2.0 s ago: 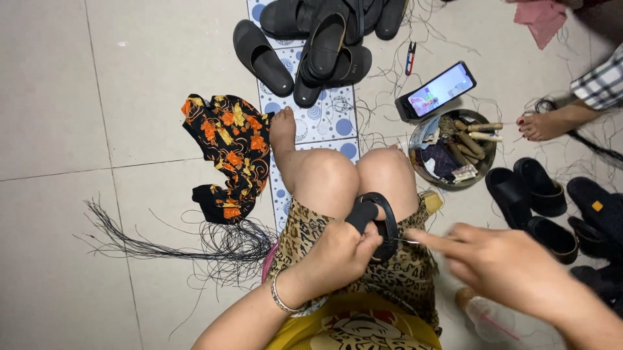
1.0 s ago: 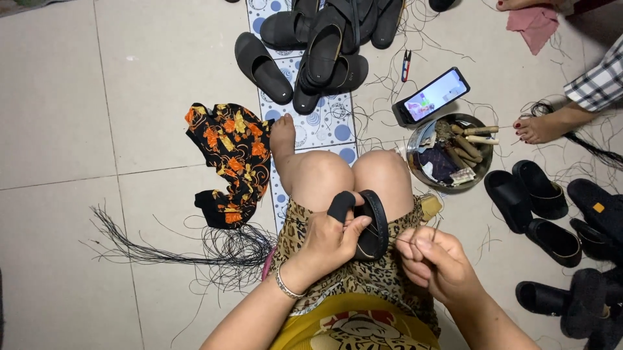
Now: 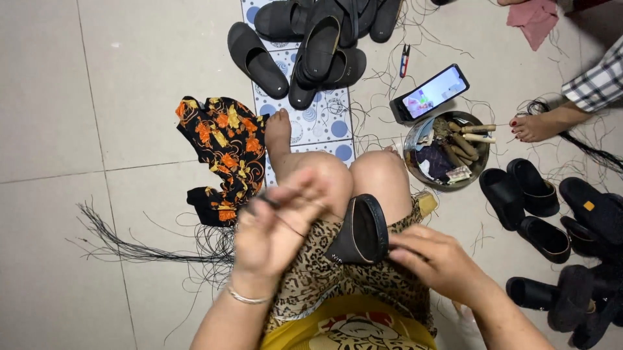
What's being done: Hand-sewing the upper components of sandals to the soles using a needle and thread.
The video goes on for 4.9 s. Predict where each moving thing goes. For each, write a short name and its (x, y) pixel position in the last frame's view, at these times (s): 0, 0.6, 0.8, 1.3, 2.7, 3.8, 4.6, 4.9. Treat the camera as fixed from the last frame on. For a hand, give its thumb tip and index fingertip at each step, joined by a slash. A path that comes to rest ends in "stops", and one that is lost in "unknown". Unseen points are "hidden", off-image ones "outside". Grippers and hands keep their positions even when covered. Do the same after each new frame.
black slide sandal: (362, 231) (365, 208) (365, 208) (369, 230) (371, 225) (366, 234) stops
wooden-handled sewing awl: (401, 249) (446, 249) (457, 224) (413, 245) (402, 243) (407, 255) (418, 214) (422, 201)
black stitching thread: (290, 226) (298, 196) hidden hidden hidden hidden (260, 225) (302, 231)
left hand: (260, 203)/(285, 202) (380, 256)/(376, 228) (199, 198)/(199, 204) (375, 252)/(357, 195) (362, 265)/(368, 255) (350, 234)/(344, 209) (219, 198)/(247, 191) (236, 181)/(267, 192)
right hand: (396, 255)/(386, 235) (416, 247)/(415, 243) (447, 239)/(437, 195) (434, 260)/(403, 237) (403, 249)/(400, 228) (410, 267)/(392, 256) (406, 257)/(399, 256) (419, 198)/(419, 230)

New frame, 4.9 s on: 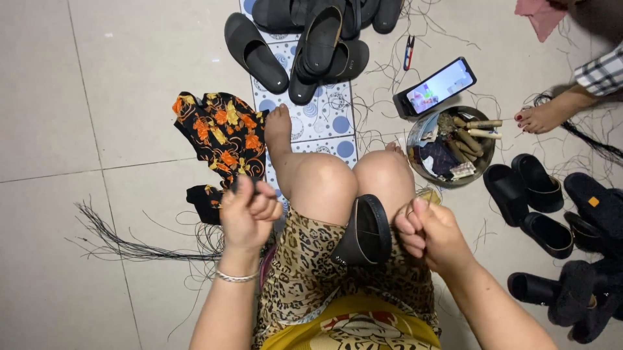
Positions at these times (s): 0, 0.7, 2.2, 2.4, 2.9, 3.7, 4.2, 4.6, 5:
black slide sandal: (365, 231) (375, 227) (366, 177) (364, 178) (360, 180) (400, 180) (414, 189) (415, 192) (416, 185)
wooden-handled sewing awl: (425, 199) hidden (411, 246) (410, 249) (394, 244) (432, 253) stops
bundle of black threads: (193, 253) (193, 253) (193, 253) (193, 253) (193, 253) (205, 239) (192, 205) (187, 177) (164, 204)
black and orange floral cloth: (224, 143) (224, 143) (224, 143) (224, 143) (224, 143) (224, 143) (232, 132) (227, 123) (227, 123)
left hand: (237, 176)/(269, 188) (165, 228)/(188, 245) (388, 253)/(376, 206) (389, 254)/(378, 206) (390, 246)/(379, 204) (243, 249)/(233, 245) (247, 184)/(248, 184) (219, 167)/(230, 180) (213, 215)/(204, 221)
right hand: (422, 196)/(422, 228) (400, 193)/(390, 182) (434, 263)/(401, 242) (440, 266)/(404, 240) (405, 250)/(408, 242) (449, 226)/(438, 234) (463, 232)/(453, 241) (466, 236)/(456, 248) (470, 229)/(461, 245)

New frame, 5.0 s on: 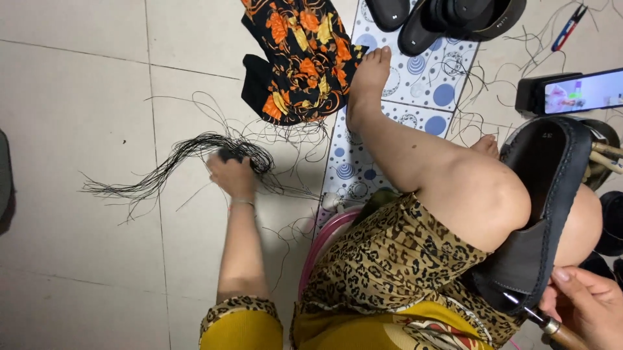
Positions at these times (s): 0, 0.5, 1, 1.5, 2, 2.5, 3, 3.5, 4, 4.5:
black slide sandal: (538, 216) (541, 213) (534, 215) (517, 212) (515, 203) (555, 250) stops
bundle of black threads: (206, 148) (271, 187) stops
black thread strand: hidden hidden hidden (287, 188) (215, 134) (272, 175) (295, 151) (305, 138) (302, 172) outside
left hand: (250, 159)/(238, 162) (318, 208)/(312, 208) (306, 222)/(300, 225) (308, 179)/(314, 188) (202, 134)/(200, 126) (261, 170)/(261, 160) (289, 135)/(294, 127) (304, 137)/(308, 140) (292, 178)/(290, 168) outside
right hand: (564, 272)/(542, 284) (566, 268)/(545, 276) (552, 269)/(533, 273) (539, 254)/(517, 261) (535, 242)/(519, 245) (553, 272)/(532, 270) (564, 273)/(544, 269) (508, 252)/(489, 255) outside outside

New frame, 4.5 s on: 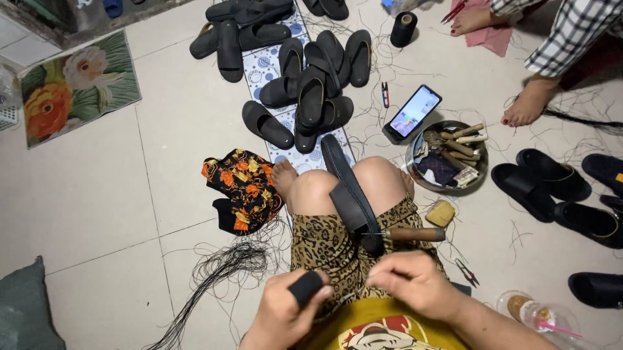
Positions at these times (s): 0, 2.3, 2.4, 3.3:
wooden-handled sewing awl: (411, 234) (488, 195) (399, 241) (459, 229)
black thread strand: (347, 286) hidden hidden (253, 273)
left hand: (328, 292)/(328, 285) (106, 257)/(99, 254) (290, 238)/(290, 231) (244, 224)/(254, 229)
right hand: (372, 282)/(366, 288) (504, 144)/(489, 133) (396, 190)/(380, 198) (485, 171)/(482, 171)

